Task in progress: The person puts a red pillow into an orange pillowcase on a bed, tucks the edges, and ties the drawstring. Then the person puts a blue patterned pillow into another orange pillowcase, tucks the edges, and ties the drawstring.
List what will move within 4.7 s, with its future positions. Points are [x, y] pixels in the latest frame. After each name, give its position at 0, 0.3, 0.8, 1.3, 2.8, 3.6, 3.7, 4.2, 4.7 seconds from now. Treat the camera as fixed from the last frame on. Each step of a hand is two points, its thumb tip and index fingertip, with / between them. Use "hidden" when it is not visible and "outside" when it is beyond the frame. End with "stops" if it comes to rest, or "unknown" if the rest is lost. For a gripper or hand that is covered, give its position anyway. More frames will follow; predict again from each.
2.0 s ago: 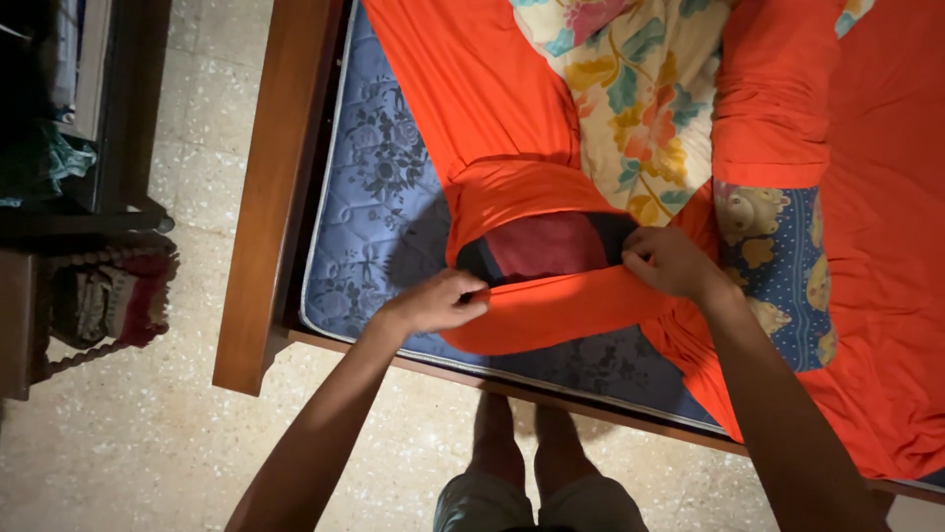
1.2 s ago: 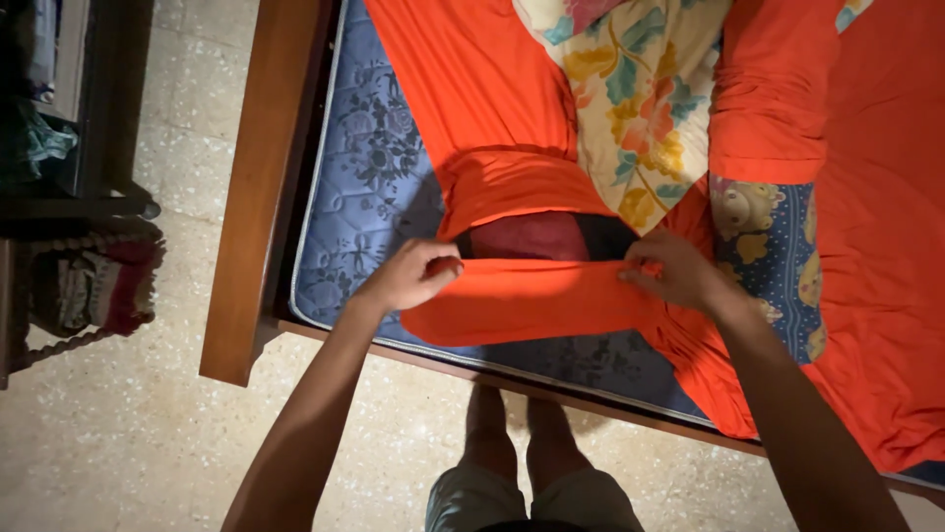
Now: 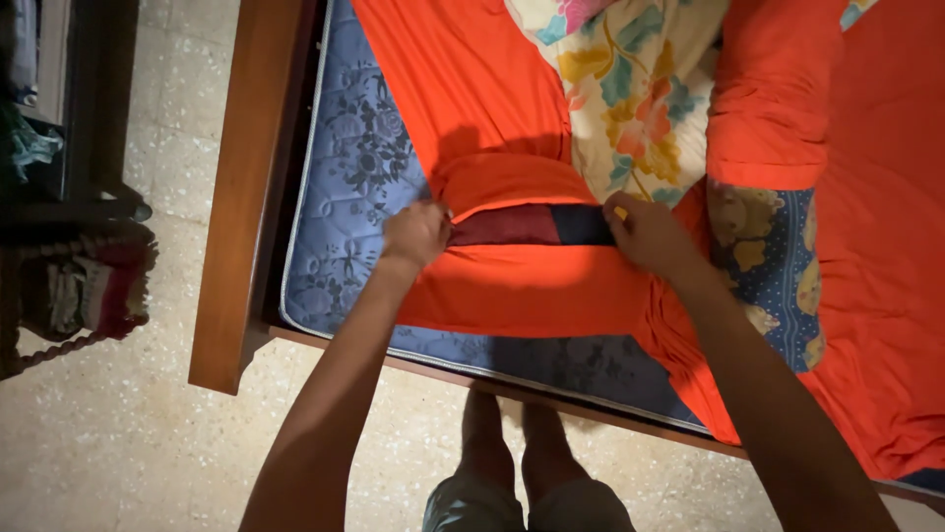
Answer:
orange pillowcase: [520, 266] [521, 261] [519, 255] [535, 261] [510, 270] [495, 267] [497, 268] [502, 274] [504, 274]
dark red and navy pillow: [527, 226] [525, 213] [532, 196] [598, 199] [530, 229] [545, 228] [548, 231] [629, 248] [629, 248]
left hand: [452, 224]/[442, 223] [447, 209]/[435, 199] [482, 197]/[493, 167] [585, 187]/[585, 180] [597, 242]/[605, 208] [576, 232]/[590, 206] [575, 234]/[591, 206] [627, 226]/[644, 217] [623, 238]/[613, 234]
right hand: [613, 218]/[608, 216] [591, 212]/[590, 198] [588, 196]/[590, 193] [605, 195]/[628, 202] [632, 227]/[629, 207] [609, 268]/[602, 262] [603, 254]/[595, 246] [625, 256]/[638, 265] [625, 251]/[631, 263]

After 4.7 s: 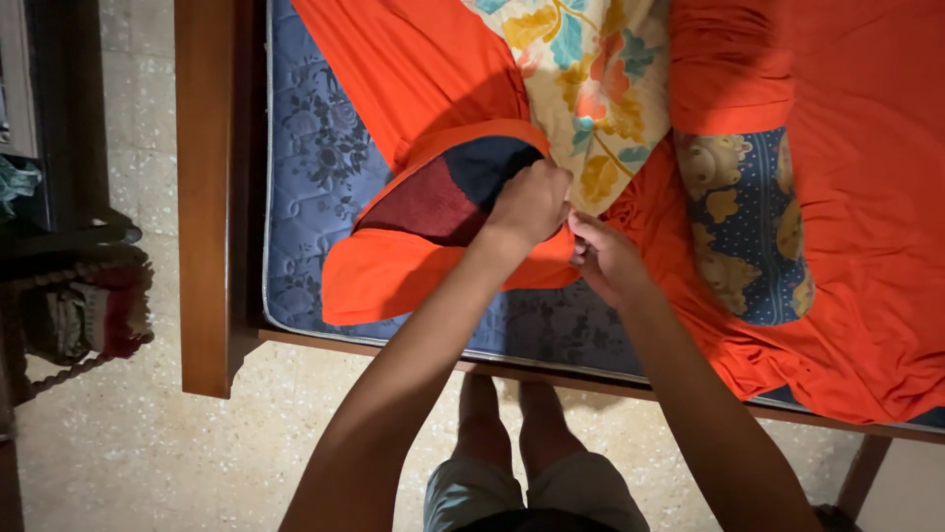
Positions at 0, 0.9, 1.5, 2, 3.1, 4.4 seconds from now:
orange pillowcase: [450, 254] [467, 245] [470, 247] [455, 242] [453, 230] [479, 209]
left hand: [567, 204]/[558, 201] [537, 200]/[530, 206] [492, 197]/[494, 220] [475, 202]/[475, 220] [407, 217]/[412, 221] [412, 232]/[408, 223]
right hand: [565, 216]/[573, 227] [577, 232]/[581, 230] [548, 206]/[548, 202] [507, 211]/[508, 205] [465, 217]/[463, 192] [446, 300]/[430, 193]

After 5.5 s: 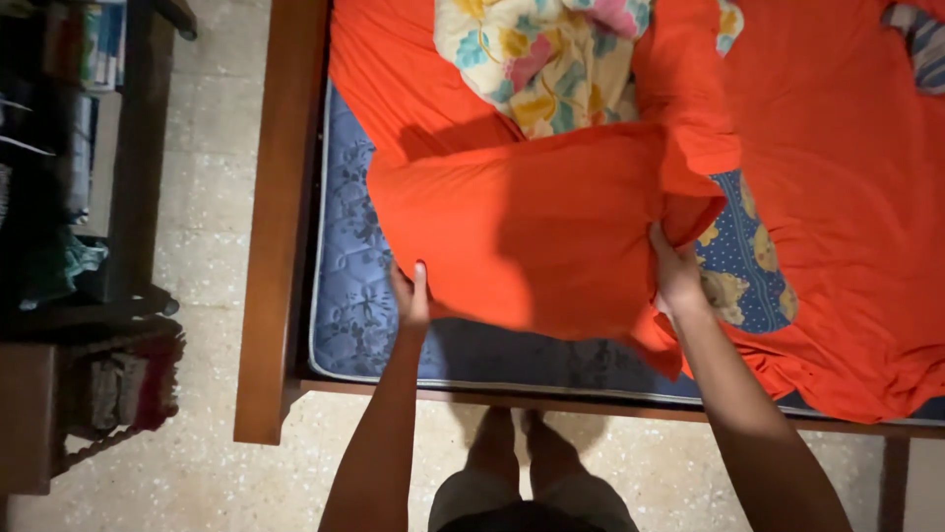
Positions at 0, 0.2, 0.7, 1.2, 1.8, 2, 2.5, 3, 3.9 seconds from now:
orange pillowcase: [532, 233] [539, 245] [532, 284] [533, 282] [532, 280] [531, 281] [531, 285] [581, 299] [746, 500]
left hand: [423, 256]/[397, 245] [427, 254]/[414, 249] [429, 280]/[430, 287] [485, 270]/[472, 245] [494, 273]/[485, 246] [469, 284]/[432, 267] [484, 290]/[439, 276] [526, 303]/[471, 275] [720, 476]/[677, 383]
right hand: [649, 218]/[661, 212] [655, 226]/[657, 228] [618, 257]/[623, 266] [591, 268]/[611, 250] [563, 272]/[569, 250] [581, 285]/[611, 264] [585, 291]/[602, 275] [634, 313]/[667, 297] outside

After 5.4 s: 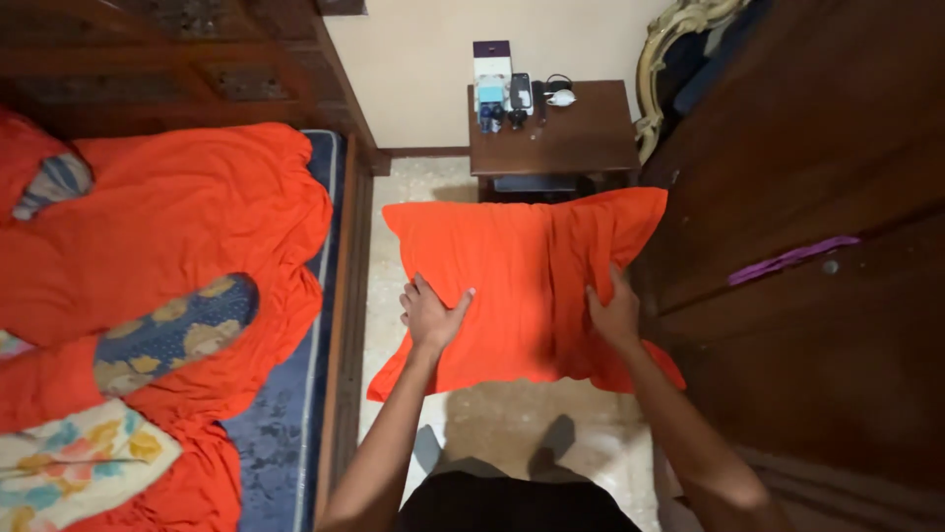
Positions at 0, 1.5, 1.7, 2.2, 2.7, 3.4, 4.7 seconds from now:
orange pillowcase: [524, 293] [543, 272] [540, 273] [537, 277] [534, 281] [538, 272] [526, 257]
left hand: [473, 291]/[417, 277] [519, 259]/[486, 251] [517, 259]/[487, 250] [508, 270]/[486, 256] [499, 280]/[477, 267] [513, 279]/[510, 251] [554, 226]/[539, 209]
right hand: [586, 285]/[607, 261] [584, 249]/[595, 233] [580, 250]/[590, 237] [577, 259]/[580, 244] [583, 259]/[584, 249] [570, 263]/[569, 245] [594, 223]/[598, 206]

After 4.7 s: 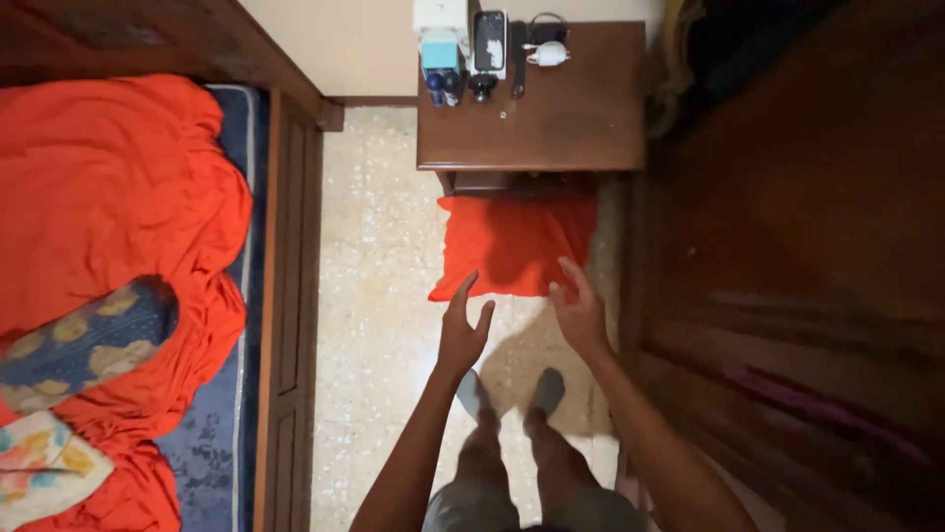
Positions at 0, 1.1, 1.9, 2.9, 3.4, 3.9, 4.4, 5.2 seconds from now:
blue patterned bolster pillow: [89, 343] [89, 343] [89, 343] [89, 343] [89, 343] [89, 343] [89, 343] [68, 356]
left hand: [492, 304]/[475, 274] [445, 442]/[411, 407] outside/[169, 528] outside outside outside outside [17, 385]/[19, 401]
right hand: [554, 285]/[564, 259] [537, 377]/[535, 340] [324, 429]/[306, 393] [108, 408]/[67, 397] outside outside outside [28, 349]/[14, 340]

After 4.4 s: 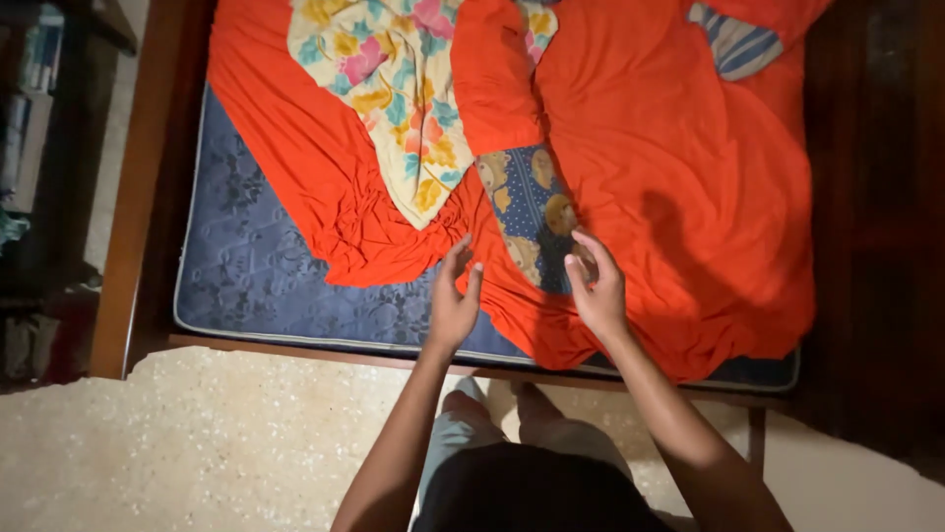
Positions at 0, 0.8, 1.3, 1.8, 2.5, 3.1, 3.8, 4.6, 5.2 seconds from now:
blue patterned bolster pillow: [532, 216] [524, 194] [522, 200] [482, 213] [474, 223] [462, 205] stops
orange bolster cover: [496, 77] [496, 77] [503, 146] [483, 146] [480, 167] [479, 169] [478, 172] [477, 180] [475, 180]
left hand: [478, 264]/[470, 235] [508, 188]/[491, 178] [506, 196]/[486, 192] [468, 211]/[456, 202] [462, 227]/[453, 198] [476, 199]/[477, 191] [473, 209]/[468, 211] stops
right hand: [569, 256]/[575, 232] [538, 179]/[547, 165] [531, 179]/[542, 168] [500, 209]/[510, 196] [500, 215]/[502, 206] [489, 208]/[490, 195] [480, 208]/[485, 200] [484, 225]/[488, 198] [481, 210]/[482, 206]

